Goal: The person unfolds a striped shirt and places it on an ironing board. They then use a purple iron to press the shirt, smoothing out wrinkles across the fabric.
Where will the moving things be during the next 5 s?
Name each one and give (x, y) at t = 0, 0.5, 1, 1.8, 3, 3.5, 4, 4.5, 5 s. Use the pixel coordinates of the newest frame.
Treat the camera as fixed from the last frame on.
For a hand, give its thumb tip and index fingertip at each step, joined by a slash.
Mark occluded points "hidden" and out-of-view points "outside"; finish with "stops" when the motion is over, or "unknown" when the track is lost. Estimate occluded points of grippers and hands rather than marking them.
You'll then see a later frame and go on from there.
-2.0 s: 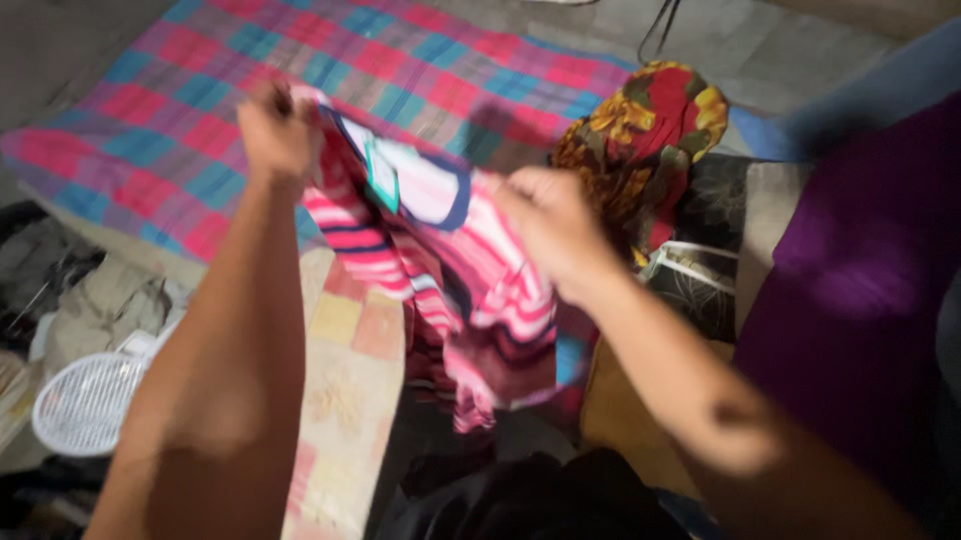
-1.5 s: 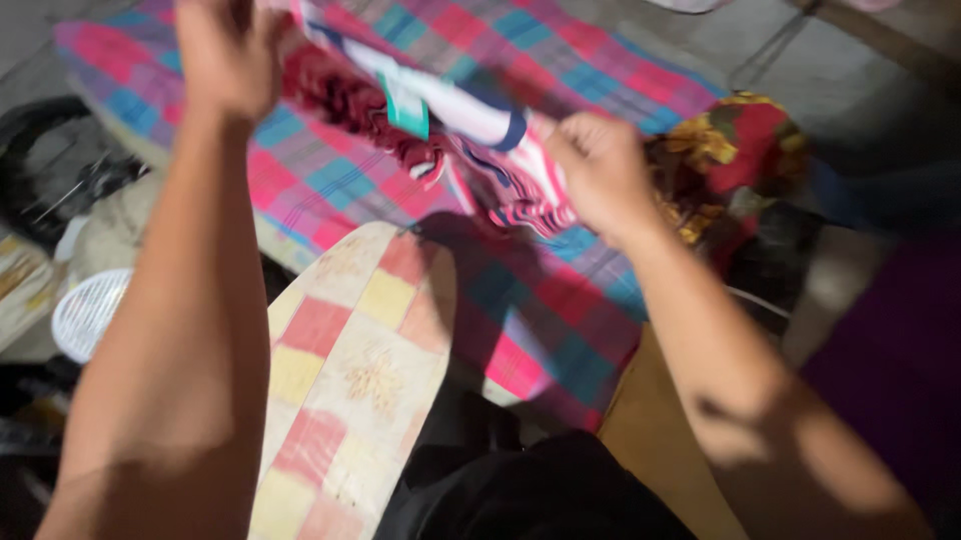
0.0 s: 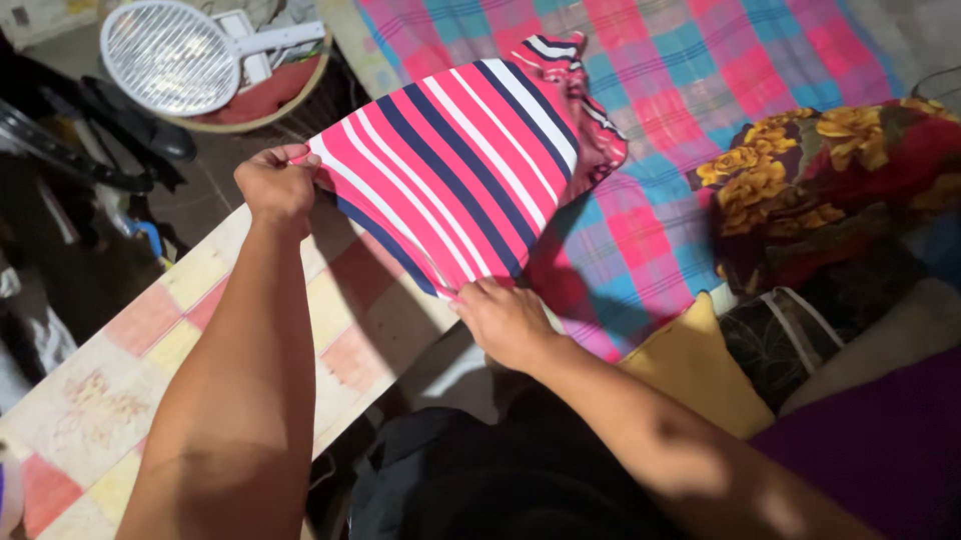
pink striped shirt: (466, 165) (409, 230) (365, 299) (361, 326) (389, 317) (393, 325) (392, 320) (405, 313) (412, 312)
left hand: (315, 155)/(305, 150) (225, 257)/(216, 248) (136, 374)/(124, 362) (128, 408)/(110, 396) (227, 520)/(216, 509) (202, 489)/(194, 473) (207, 474)/(195, 454) (270, 444)/(245, 420) (273, 438)/(248, 412)
right hand: (455, 308)/(468, 301) (362, 415)/(378, 404) (286, 533)/(301, 518) outside (348, 407)/(368, 417) (324, 399)/(342, 408) (322, 396)/(342, 405) (347, 395)/(351, 367) (352, 397)/(354, 364)

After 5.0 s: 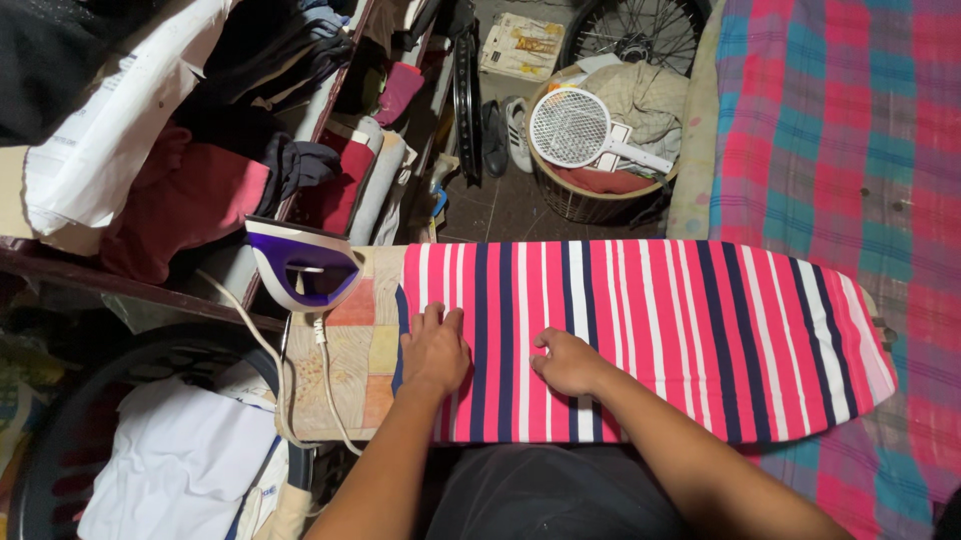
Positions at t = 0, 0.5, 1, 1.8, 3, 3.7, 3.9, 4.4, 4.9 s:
pink striped shirt: (623, 341) (618, 339) (546, 320) (556, 354) (514, 367) (497, 356) (507, 359) (574, 335) (587, 351)
left hand: (461, 340)/(459, 311) (456, 331)/(456, 308) (367, 391)/(345, 387) (379, 399)/(373, 406) (337, 430)/(339, 429) (325, 419)/(318, 424) (321, 417)/(304, 416) (398, 259)/(400, 241) (404, 243)/(385, 241)
right hand: (534, 359)/(541, 342) (524, 340)/(523, 339) (404, 247)/(383, 240) (389, 265)/(388, 262) (349, 266)/(351, 263) (334, 262)/(331, 255) (347, 251)/(345, 238) (548, 311)/(546, 293) (577, 374)/(579, 337)

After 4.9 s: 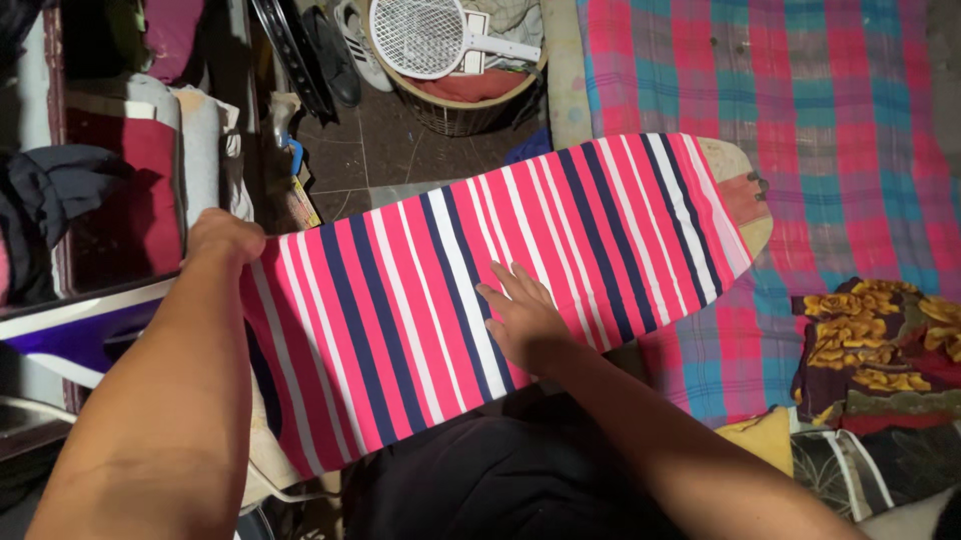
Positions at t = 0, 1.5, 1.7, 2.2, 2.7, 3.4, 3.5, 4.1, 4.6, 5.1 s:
pink striped shirt: (495, 293) (506, 279) (524, 268) (525, 265) (528, 259) (503, 239) (502, 229) (509, 235) (492, 244) (472, 246)
left hand: (252, 230)/(228, 232) (576, 285)/(567, 272) (605, 287)/(595, 274) (610, 300)/(599, 294) (608, 287)/(600, 278) (636, 121)/(626, 107) (633, 121)/(619, 115) (637, 107)/(630, 107) (636, 101)/(629, 95) (512, 142)/(505, 130)
right hand: (490, 325)/(483, 284) (697, 329)/(735, 292) (689, 318)/(723, 277) (692, 307)/(692, 295) (688, 315)/(701, 270) (659, 282)/(673, 279) (662, 286)/(685, 273) (689, 286)/(688, 296) (679, 293)/(678, 298) (652, 175)/(652, 155)

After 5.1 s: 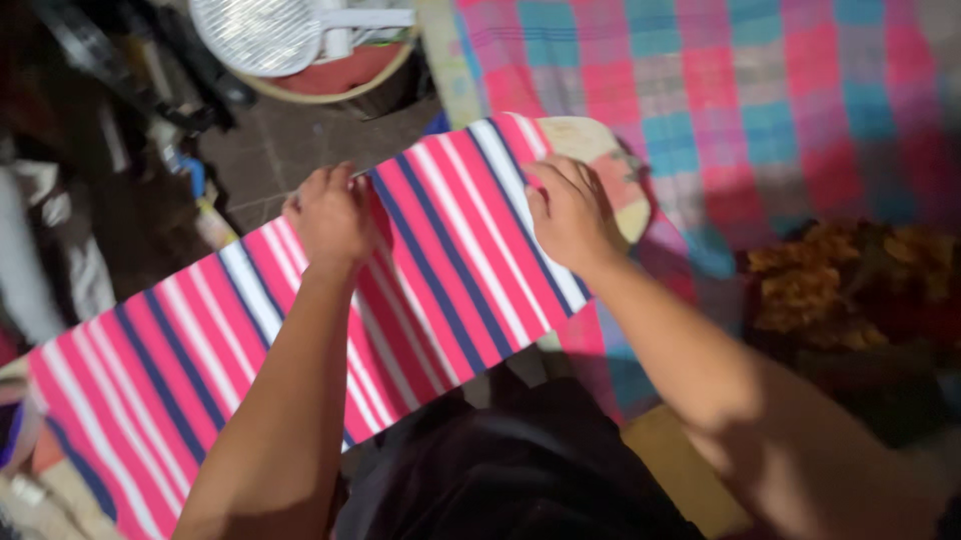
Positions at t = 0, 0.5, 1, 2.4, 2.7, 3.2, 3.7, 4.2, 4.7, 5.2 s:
pink striped shirt: (323, 330) (363, 330) (378, 319) (375, 364) (383, 376) (387, 399) (375, 411) (345, 475) stops
purple and white iron: (9, 428) (9, 428) (9, 428) (9, 428) (9, 428) (9, 428) (9, 428) (9, 428) (31, 446) outside
left hand: (359, 183)/(350, 167) (364, 190)/(361, 194) (363, 188)/(362, 200) (329, 438)/(314, 426) (290, 493)/(274, 492) outside outside outside outside outside
right hand: (531, 192)/(528, 167) (475, 132)/(483, 126) (511, 117)/(538, 121) (488, 261)/(484, 228) (468, 389)/(450, 355) (489, 406)/(470, 374) (397, 459)/(378, 429) (334, 505)/(320, 473) (325, 518)/(313, 481) (322, 528)/(304, 495)

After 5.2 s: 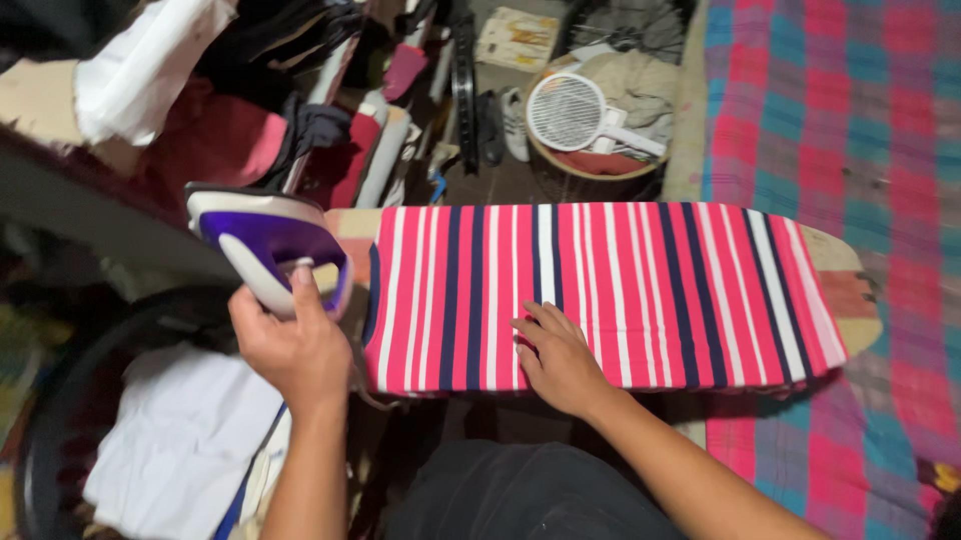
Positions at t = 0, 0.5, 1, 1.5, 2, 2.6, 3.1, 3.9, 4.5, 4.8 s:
pink striped shirt: (593, 297) (593, 297) (593, 297) (601, 287) (596, 281) (600, 280) (602, 280) (599, 285) (581, 276) (581, 276)
purple and white iron: (270, 251) (413, 324) (538, 327) (547, 350) (469, 358) (458, 364) (458, 362) (476, 371) (492, 309) (480, 304)
left hand: (304, 268)/(279, 272) (431, 311)/(431, 326) (424, 329)/(423, 323) (388, 352)/(381, 332) (387, 359)/(387, 335) (392, 366)/(390, 334) (392, 369)/(391, 334) (385, 371)/(386, 338) (438, 305)/(436, 284) (442, 302)/(440, 277)
right hand: (522, 350)/(517, 322) (473, 381)/(461, 344) (549, 329)/(541, 321) (546, 339)/(543, 342) (465, 353)/(469, 349) (443, 357)/(453, 356) (446, 356)/(452, 352) (468, 359)/(470, 356) (493, 293)/(499, 298) (482, 293)/(488, 294)

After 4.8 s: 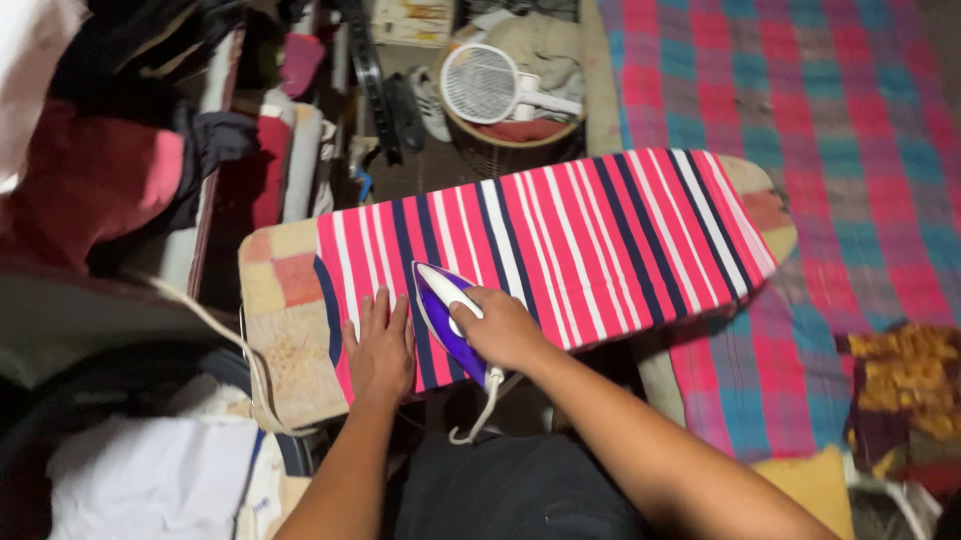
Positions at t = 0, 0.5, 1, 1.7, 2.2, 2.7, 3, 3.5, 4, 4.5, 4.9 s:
purple and white iron: (453, 318) (462, 320) (467, 319) (467, 321) (480, 330) (508, 325) (521, 316) (537, 309) (537, 319) (523, 318) (513, 318)
left hand: (410, 323)/(401, 296) (424, 326)/(420, 296) (430, 325)/(425, 294) (433, 326)/(424, 294) (430, 325)/(421, 295) (441, 329)/(436, 304) (459, 335)/(450, 306) (467, 339)/(450, 314) (462, 338)/(452, 314) (462, 340)/(455, 310) (470, 338)/(462, 305)
right hand: (454, 307)/(459, 306) (465, 304)/(463, 279) (468, 303)/(468, 277) (468, 304)/(470, 280) (481, 315)/(486, 291) (512, 310)/(513, 289) (522, 295)/(521, 272) (533, 289)/(534, 268) (535, 301)/(534, 277) (517, 295)/(509, 270) (507, 293)/(502, 277)

